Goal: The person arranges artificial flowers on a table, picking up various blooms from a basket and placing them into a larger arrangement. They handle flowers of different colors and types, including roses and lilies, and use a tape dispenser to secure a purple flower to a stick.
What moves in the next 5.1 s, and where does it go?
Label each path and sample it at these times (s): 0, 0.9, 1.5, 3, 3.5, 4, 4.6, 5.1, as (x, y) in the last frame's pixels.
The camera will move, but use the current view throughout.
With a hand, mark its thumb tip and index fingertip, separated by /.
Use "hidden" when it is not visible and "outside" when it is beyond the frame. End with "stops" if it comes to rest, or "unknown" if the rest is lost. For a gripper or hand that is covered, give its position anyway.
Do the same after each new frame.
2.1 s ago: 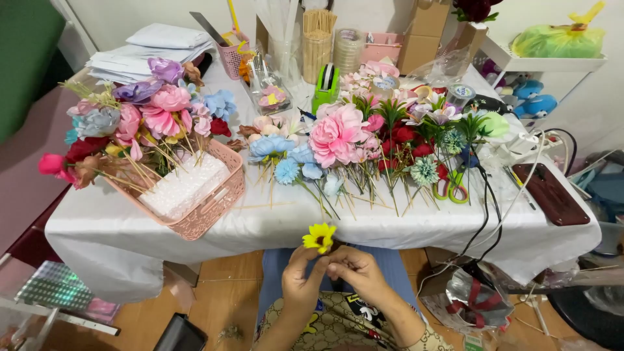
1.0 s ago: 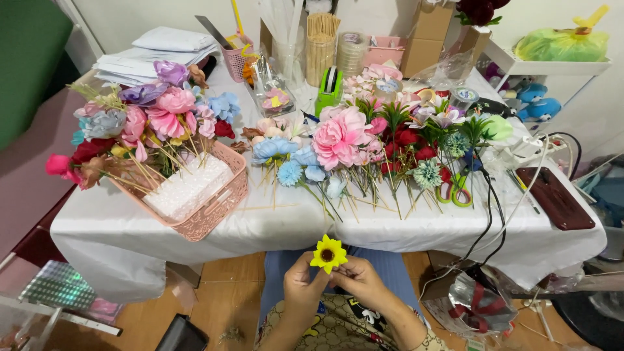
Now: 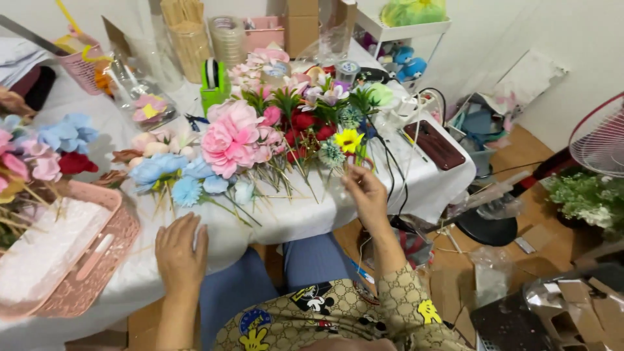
small yellow sunflower: (348, 141) (371, 114) (344, 123) stops
left hand: (203, 228)/(199, 218) (204, 227)/(203, 225) (201, 246)/(200, 234) outside outside outside outside outside
right hand: (344, 179)/(345, 167) (365, 152)/(371, 138) (361, 155)/(359, 147) (361, 148)/(360, 144) stops

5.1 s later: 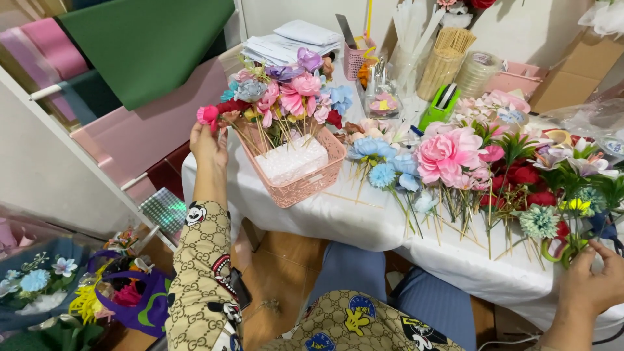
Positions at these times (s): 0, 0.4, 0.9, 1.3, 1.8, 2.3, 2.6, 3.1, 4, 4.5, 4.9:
pink poppy with dark center: (205, 116) (190, 109) (141, 117) (334, 244) (402, 273) (502, 235) (499, 166) (491, 163) stops
hot pink rose: (212, 113) (212, 113) (212, 113) (212, 113) (212, 113) (212, 113) (212, 113) (212, 113) (212, 113) (212, 113) (230, 102)
left hand: (210, 124)/(204, 117) (198, 114)/(191, 112) (152, 129)/(140, 121) (335, 263)/(333, 256) (400, 291)/(406, 284) (389, 290)/(381, 270) (392, 289)/(393, 274) (371, 272)/(374, 260) (239, 136)/(238, 140) (250, 141)/(249, 133) (262, 149)/(264, 146)
right hand: (595, 243)/(596, 239) (596, 245)/(595, 240) (611, 267)/(618, 260) (371, 282)/(378, 248) (393, 279)/(388, 269) (485, 263)/(479, 260) (495, 207)/(497, 193) (492, 212)/(505, 198) (494, 224)/(513, 212) (493, 222)/(509, 210) (496, 222)/(506, 210)

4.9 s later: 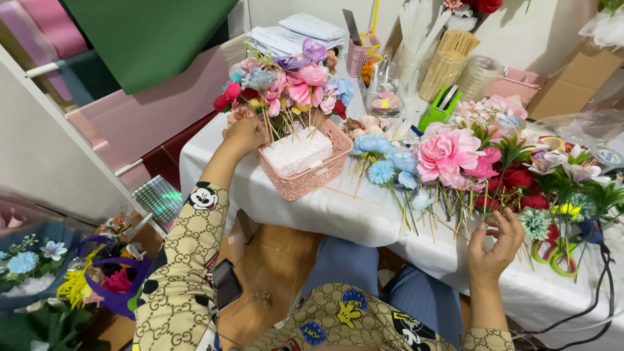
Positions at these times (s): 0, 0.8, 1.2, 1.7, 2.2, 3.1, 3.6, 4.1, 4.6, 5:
hot pink rose: (232, 91) (246, 106) (351, 210) (402, 230) (427, 240) (508, 145) (503, 155) stops
left hand: (261, 140)/(263, 138) (259, 136)/(259, 129) (385, 246)/(383, 250) (395, 243)/(403, 251) (421, 254)/(424, 267) (419, 266)/(426, 263) (309, 176)/(311, 177) (269, 133)/(261, 141) (262, 139)/(269, 141) (259, 139)/(265, 128)
right hand: (487, 223)/(498, 212) (491, 227)/(493, 219) (381, 265)/(378, 240) (408, 292)/(397, 286) (414, 304)/(405, 298) (493, 209)/(500, 193) (493, 234)/(495, 224) (496, 237)/(496, 229) (491, 236)/(489, 226) (490, 238)/(486, 230)

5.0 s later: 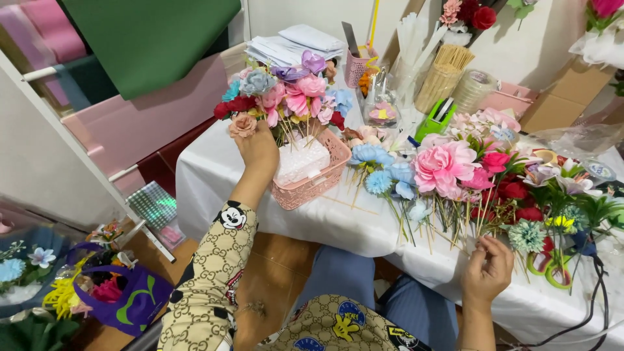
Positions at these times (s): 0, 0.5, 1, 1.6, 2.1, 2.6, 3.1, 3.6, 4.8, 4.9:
gray-blue rose: (257, 83) (323, 158) (421, 261) (444, 276) (502, 218) (406, 157) (386, 148) (378, 146) stops
left hand: (259, 145)/(265, 134) (346, 198)/(353, 209) (436, 304)/(430, 281) (452, 319)/(419, 227) (371, 232)/(369, 219) (372, 233)/(370, 218) (370, 234)/(362, 216) (372, 233)/(368, 215) (238, 126)/(245, 130) (249, 140)/(253, 131)
right hand: (486, 246)/(482, 238) (462, 253)/(457, 246) (419, 309)/(409, 307) (433, 308)/(427, 309) (472, 276)/(473, 269) (395, 225)/(397, 214) (372, 198)/(370, 191) (416, 216)/(414, 209) (482, 247)/(481, 242) (482, 247)/(481, 242)

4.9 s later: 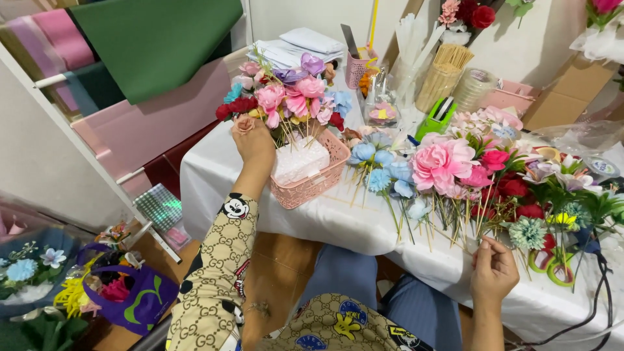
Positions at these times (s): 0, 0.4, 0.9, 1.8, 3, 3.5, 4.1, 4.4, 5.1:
dusty pink rose: (251, 69) (259, 51) (375, 172) (404, 277) (534, 184) (539, 163) (529, 162) stops
left hand: (255, 140)/(258, 131) (257, 134)/(265, 128) (356, 204)/(362, 208) (426, 297)/(424, 256) (380, 209)/(368, 215) (381, 209)/(368, 217) (380, 210)/(369, 217) (381, 211)/(370, 218) (285, 146)/(278, 151)
right hand: (487, 242)/(486, 237) (487, 246)/(486, 239) (448, 257)/(445, 249) (412, 309)/(403, 302) (496, 263)/(504, 253) (493, 237)/(504, 227) (491, 239)/(509, 227) (501, 248)/(507, 236) (495, 245)/(493, 239)

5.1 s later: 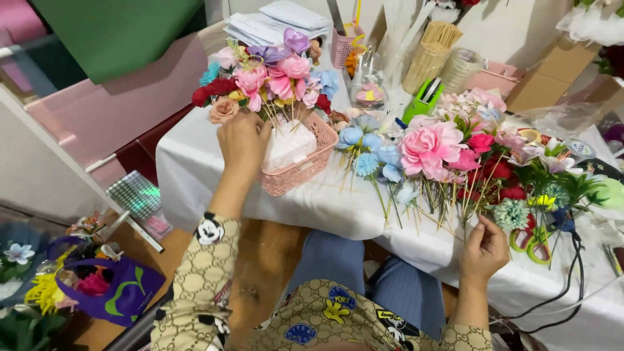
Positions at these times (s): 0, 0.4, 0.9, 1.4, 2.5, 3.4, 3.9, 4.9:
yellow rose: (237, 96) (237, 96) (241, 96) (246, 96) (357, 204) (419, 283) (414, 282) (417, 268)
left hand: (271, 126)/(264, 131) (262, 126)/(255, 133) (252, 123)/(255, 126) (269, 122)/(266, 129) (353, 224)/(355, 224) (416, 300)/(421, 271) (411, 291)/(419, 268) (420, 290)/(419, 252)
right hand: (481, 223)/(480, 217) (482, 223)/(481, 215) (482, 223)/(481, 215) (480, 224)/(478, 216) (421, 244)/(422, 232) (404, 284)/(404, 285) (402, 290)/(398, 288) (406, 285)/(402, 279)

